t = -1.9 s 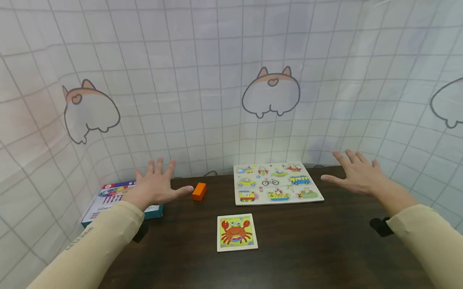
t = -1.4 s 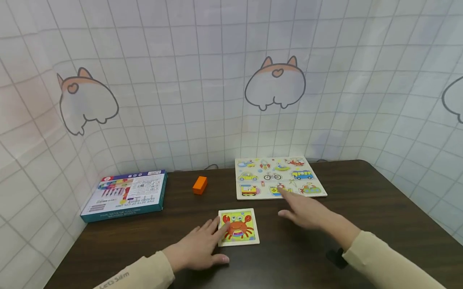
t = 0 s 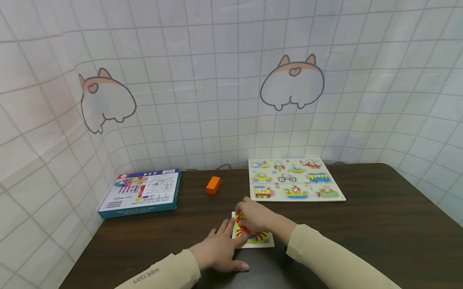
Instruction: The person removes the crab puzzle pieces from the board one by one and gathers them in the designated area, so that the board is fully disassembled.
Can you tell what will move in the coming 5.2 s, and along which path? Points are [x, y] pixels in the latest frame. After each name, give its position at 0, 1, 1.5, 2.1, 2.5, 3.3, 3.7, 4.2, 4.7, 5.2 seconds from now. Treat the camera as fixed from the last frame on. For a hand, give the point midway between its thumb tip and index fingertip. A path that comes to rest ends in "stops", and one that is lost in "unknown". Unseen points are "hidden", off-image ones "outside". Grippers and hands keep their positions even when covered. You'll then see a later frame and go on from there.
crab puzzle piece with red claw: [239, 218] [246, 212] [288, 214] [286, 213] [282, 212] stops
yellow crab puzzle piece with eyes: [251, 218] [251, 218] [251, 218] [251, 218] [251, 218] [251, 218] [251, 218] [249, 215] [252, 213] [301, 204]
right hand: [236, 217] [243, 205] [283, 206] [284, 210] [282, 208] [259, 212] [245, 218] [245, 215] [251, 210] [297, 198]

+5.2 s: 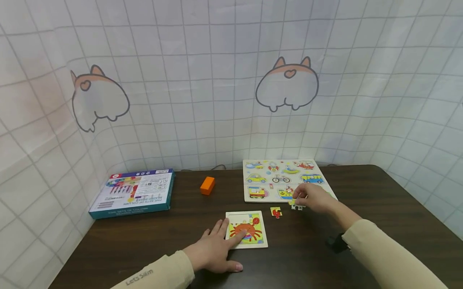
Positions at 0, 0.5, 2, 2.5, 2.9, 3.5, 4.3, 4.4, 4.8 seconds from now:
crab puzzle piece with round red claw: [256, 219] [256, 219] [256, 219] [256, 219] [256, 219] [255, 215] [293, 206] [304, 205] [315, 210]
right hand: [291, 199] [295, 209] [292, 209] [281, 206] [252, 216] [250, 216] [286, 198] [297, 198] [310, 202]

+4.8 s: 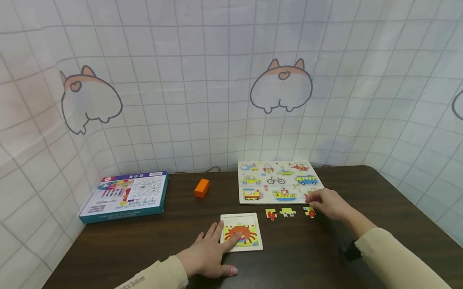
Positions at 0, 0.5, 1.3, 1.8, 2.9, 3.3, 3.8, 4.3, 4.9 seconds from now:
yellow and orange crab puzzle edge piece: [229, 232] [229, 232] [229, 232] [229, 232] [230, 229] [239, 220] [274, 217] [275, 227] [276, 228]
right hand: [305, 203] [306, 210] [305, 208] [275, 206] [230, 225] [240, 214] [273, 213] [276, 221] [276, 227]

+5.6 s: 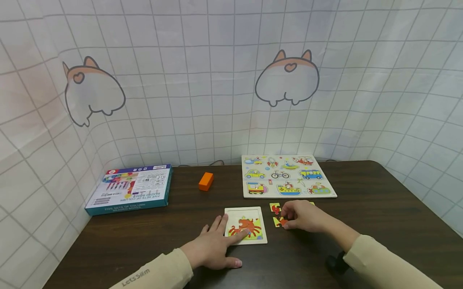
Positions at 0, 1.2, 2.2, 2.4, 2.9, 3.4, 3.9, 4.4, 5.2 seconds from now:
orange crab body puzzle piece: [246, 224] [245, 224] [250, 217] [268, 213] [300, 221] stops
right hand: [280, 220] [245, 218] [251, 208] [268, 203] [295, 210] [297, 221] stops

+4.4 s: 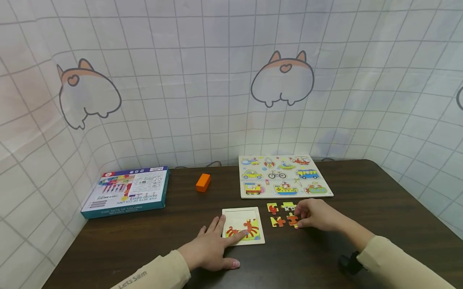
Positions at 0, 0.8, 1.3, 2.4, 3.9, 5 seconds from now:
yellow and orange crab puzzle edge piece: [252, 224] [252, 224] [252, 224] [251, 224] [312, 215] [311, 220]
right hand: [293, 218] [293, 218] [293, 218] [248, 223] [308, 211] [312, 218]

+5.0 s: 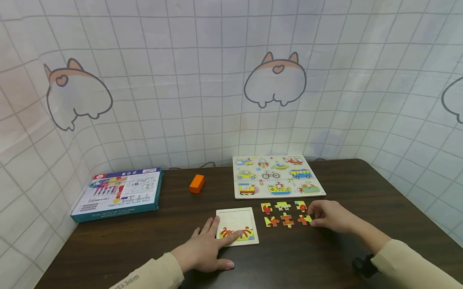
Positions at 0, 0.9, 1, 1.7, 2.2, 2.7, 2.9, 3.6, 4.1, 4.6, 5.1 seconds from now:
crab puzzle corner piece with red legs: [225, 234] [225, 234] [225, 234] [225, 234] [225, 234] [225, 234] [225, 236] [232, 230] [278, 227] [275, 240] [276, 239]
right hand: [305, 217] [305, 217] [305, 217] [305, 216] [288, 213] [231, 228] [227, 231] [232, 220] [272, 219] [272, 232] [275, 239]

